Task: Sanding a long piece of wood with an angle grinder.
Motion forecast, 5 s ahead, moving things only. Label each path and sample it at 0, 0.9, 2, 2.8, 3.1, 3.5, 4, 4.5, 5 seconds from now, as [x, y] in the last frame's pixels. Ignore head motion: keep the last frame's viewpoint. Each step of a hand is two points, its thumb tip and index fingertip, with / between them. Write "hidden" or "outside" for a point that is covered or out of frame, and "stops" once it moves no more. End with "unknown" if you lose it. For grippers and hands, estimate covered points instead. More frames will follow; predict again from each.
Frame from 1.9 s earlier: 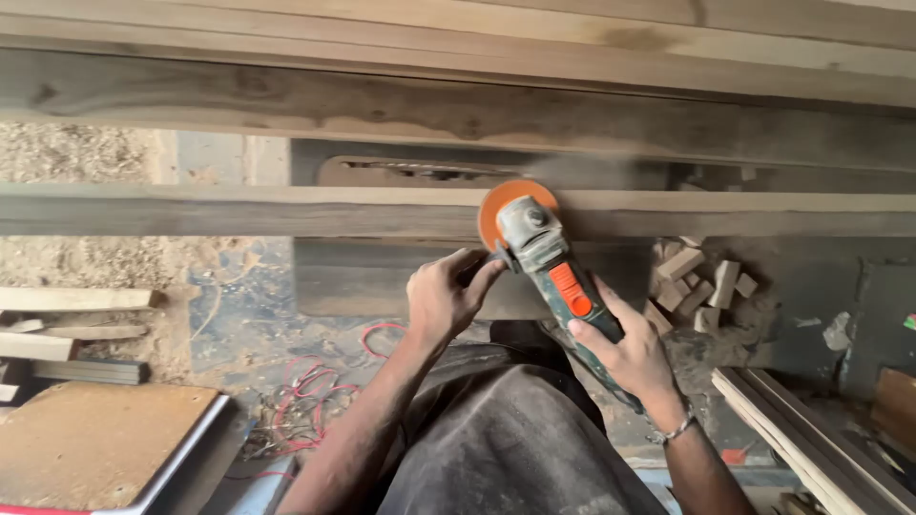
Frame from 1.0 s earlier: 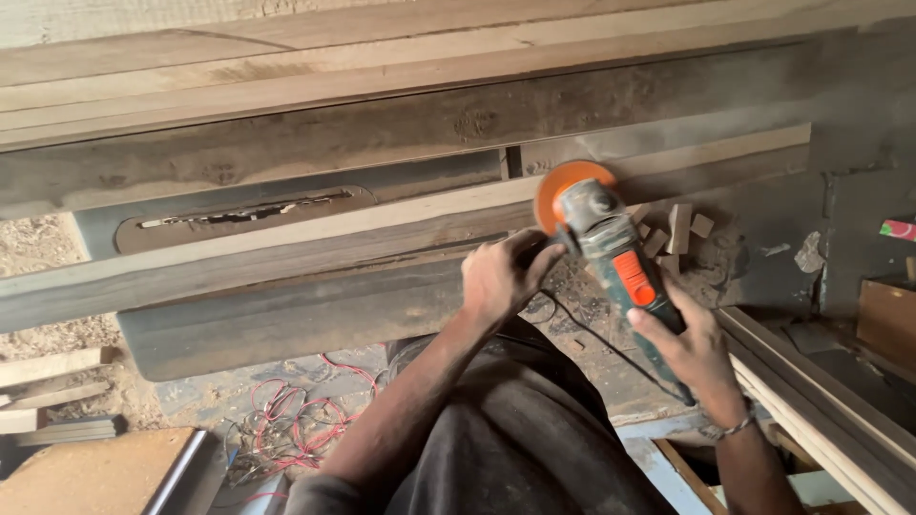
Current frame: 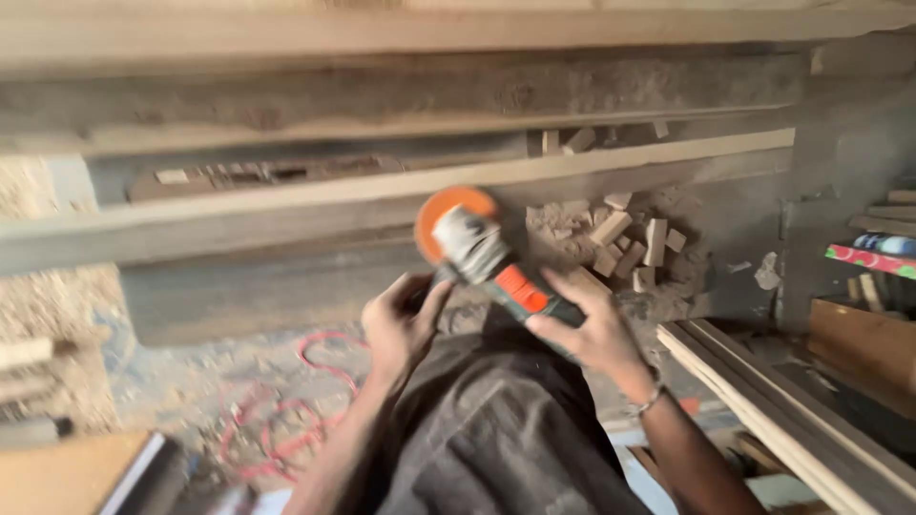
angle grinder with orange disc: [494, 266] [716, 268] [640, 261] [781, 238] [802, 227] [789, 230] [842, 224] [736, 281] [814, 277]
left hand: [445, 284]/[433, 279] [672, 271]/[645, 264] [591, 274]/[575, 266] [743, 240]/[715, 231] [774, 225]/[747, 215] [774, 234]/[750, 222] [815, 221]/[789, 208] [718, 288]/[706, 272] [791, 276]/[770, 265]
right hand: [533, 330]/[546, 276] [736, 335]/[741, 285] [678, 325]/[668, 286] [797, 301]/[797, 274] [809, 292]/[802, 280] [805, 295]/[799, 267] [843, 283]/[830, 279] [751, 345]/[744, 331] [823, 345]/[814, 328]

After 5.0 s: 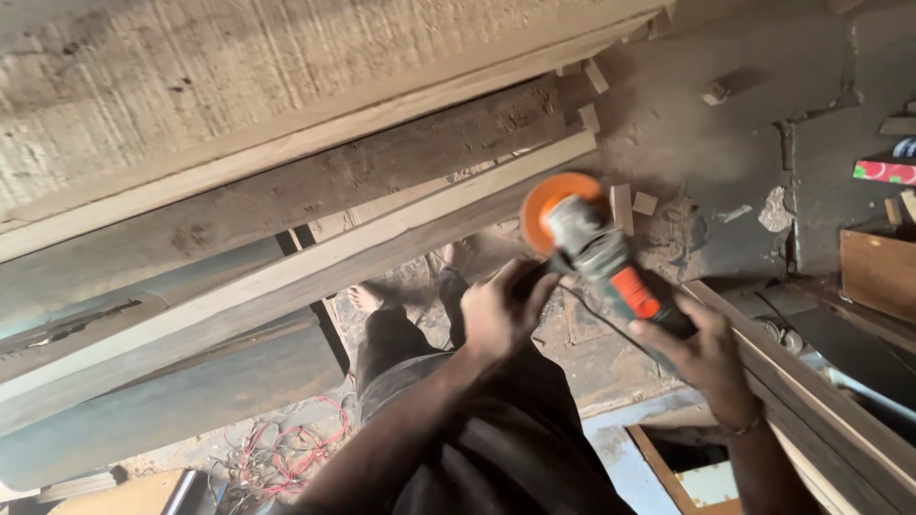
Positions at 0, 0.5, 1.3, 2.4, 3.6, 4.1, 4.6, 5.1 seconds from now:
angle grinder with orange disc: [605, 260] [625, 213] [231, 369] outside outside outside outside outside
left hand: [554, 276]/[539, 264] [571, 228]/[556, 217] [173, 430]/[172, 421] outside outside outside outside outside
right hand: [636, 334]/[641, 310] [652, 278]/[652, 262] [308, 397]/[326, 354] outside outside outside outside outside

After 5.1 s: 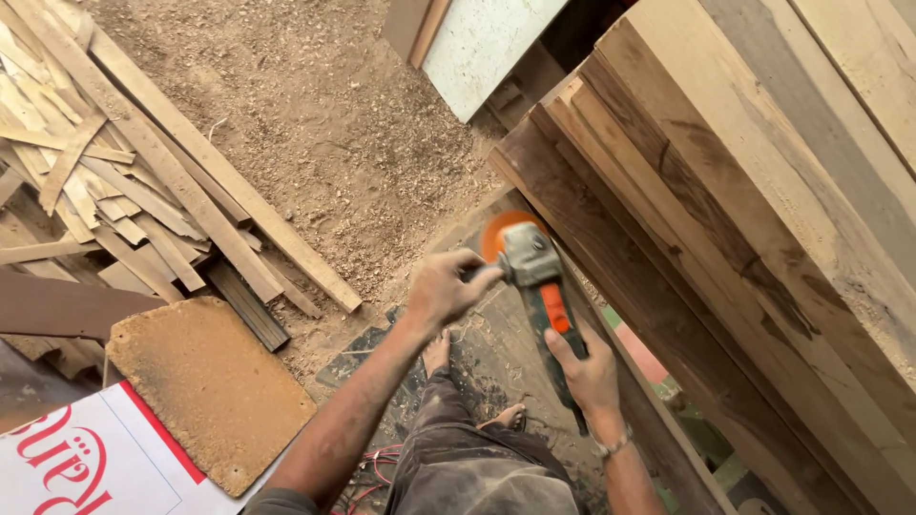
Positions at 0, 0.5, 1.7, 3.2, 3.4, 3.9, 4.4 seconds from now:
angle grinder with orange disc: [540, 280] [551, 307] [601, 342] outside outside outside outside
long narrow wooden plank: [634, 398] [634, 398] [634, 398] [634, 398] outside [670, 481] outside
left hand: [498, 275]/[484, 278] [510, 307]/[497, 302] [565, 338]/[548, 327] [642, 403]/[638, 376] [590, 292]/[549, 270] [538, 303]/[533, 297] [611, 457]/[592, 455]
right hand: [550, 333]/[555, 317] [563, 365]/[578, 336] [609, 404]/[623, 378] outside outside outside outside

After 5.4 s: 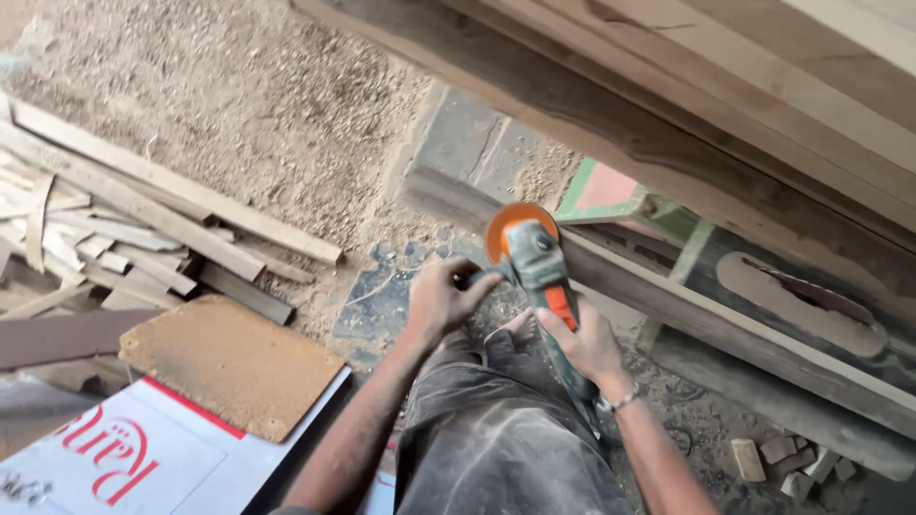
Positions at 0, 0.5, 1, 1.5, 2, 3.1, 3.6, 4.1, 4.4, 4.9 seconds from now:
angle grinder with orange disc: [545, 282] [502, 280] [511, 284] [481, 262] [522, 292] [653, 368] [606, 327] [433, 216] [427, 208] [510, 251]
long narrow wooden plank: [666, 302] [633, 284] [622, 284] [611, 280] [633, 293] [621, 280] [642, 302] [609, 296] [622, 296] [638, 290]
left hand: [501, 282]/[483, 277] [384, 142]/[405, 157] [372, 158]/[391, 168] [378, 174]/[394, 176] [382, 171]/[394, 170] [372, 166]/[375, 168] [361, 160]/[375, 171] [323, 161]/[391, 179] [324, 160]/[390, 180] [381, 161]/[387, 175]
right hand: [543, 312]/[555, 302] [495, 317]/[510, 305] [503, 319]/[514, 317] [470, 294]/[492, 285] [510, 323]/[526, 323] [634, 393]/[636, 401] [594, 356]/[593, 363] [425, 244]/[452, 236] [420, 238]/[452, 231] [502, 286]/[522, 288]

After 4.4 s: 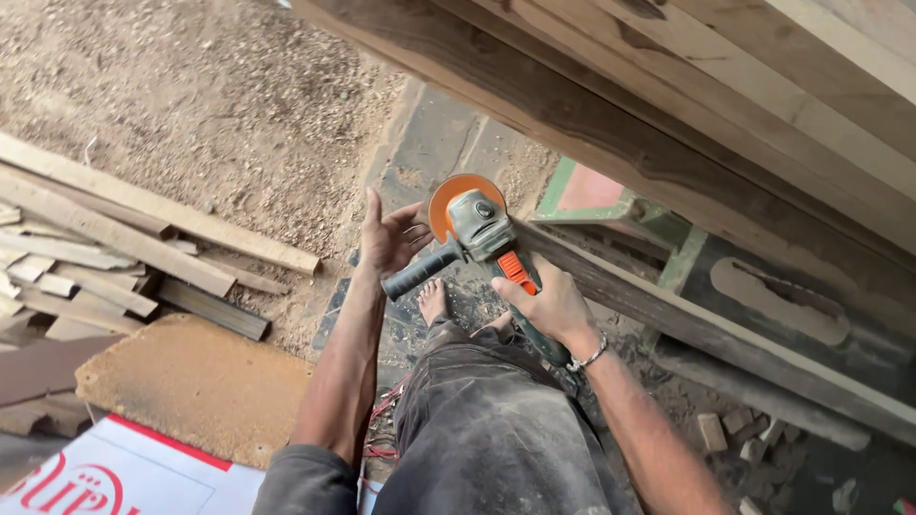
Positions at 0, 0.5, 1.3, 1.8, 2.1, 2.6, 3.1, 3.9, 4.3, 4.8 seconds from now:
angle grinder with orange disc: [495, 248] [581, 288] [734, 341] [805, 387] [836, 421] [610, 325] [667, 359] [860, 438] [812, 406] [730, 374]
long narrow wooden plank: [687, 325] [689, 314] [743, 318] [710, 315] [703, 312] [693, 301] [699, 304] [710, 303] [734, 296] [673, 298]
left hand: [364, 191]/[428, 207] [425, 190]/[423, 200] [414, 195]/[411, 199] [407, 192]/[411, 198] [413, 193]/[412, 199] [409, 191]/[409, 195] [393, 192]/[393, 198] [402, 185]/[396, 189] [447, 178]/[435, 193] [444, 186]/[460, 192]
right hand: [497, 283]/[517, 268] [582, 326]/[592, 322] [729, 372]/[724, 371] [793, 413]/[779, 414] [825, 435]/[810, 434] [607, 364]/[606, 353] [656, 395]/[663, 383] [833, 454]/[822, 447] [795, 436]/[789, 425] [724, 408]/[725, 399]

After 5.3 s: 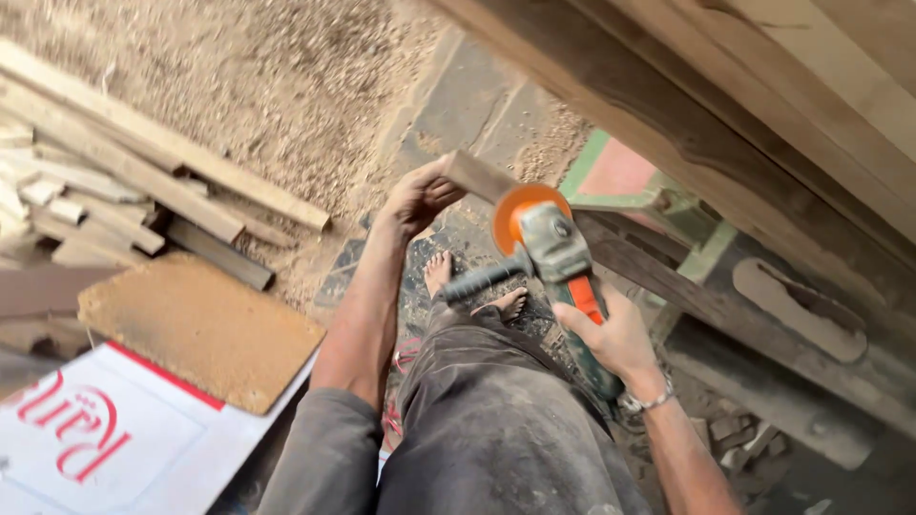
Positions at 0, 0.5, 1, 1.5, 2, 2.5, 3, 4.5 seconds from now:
angle grinder with orange disc: [565, 269] [517, 235] [513, 232] [560, 271] [617, 297] [680, 337] [736, 374] [640, 285]
long narrow wooden plank: [680, 298] [665, 289] [686, 306] [689, 302] [685, 288] [704, 299] [688, 288] [697, 281]
left hand: [446, 156]/[455, 162] [440, 169]/[459, 166] [444, 170]/[462, 172] [448, 165]/[464, 164] [443, 158]/[450, 158] [429, 148]/[433, 152] [432, 152]/[432, 153] [451, 146]/[442, 146]
right hand: [559, 309]/[576, 294] [513, 277]/[534, 249] [507, 273]/[531, 249] [553, 314]/[573, 300] [604, 338]/[621, 325] [665, 375]/[678, 379] [719, 408]/[723, 419] [627, 320]/[641, 317]

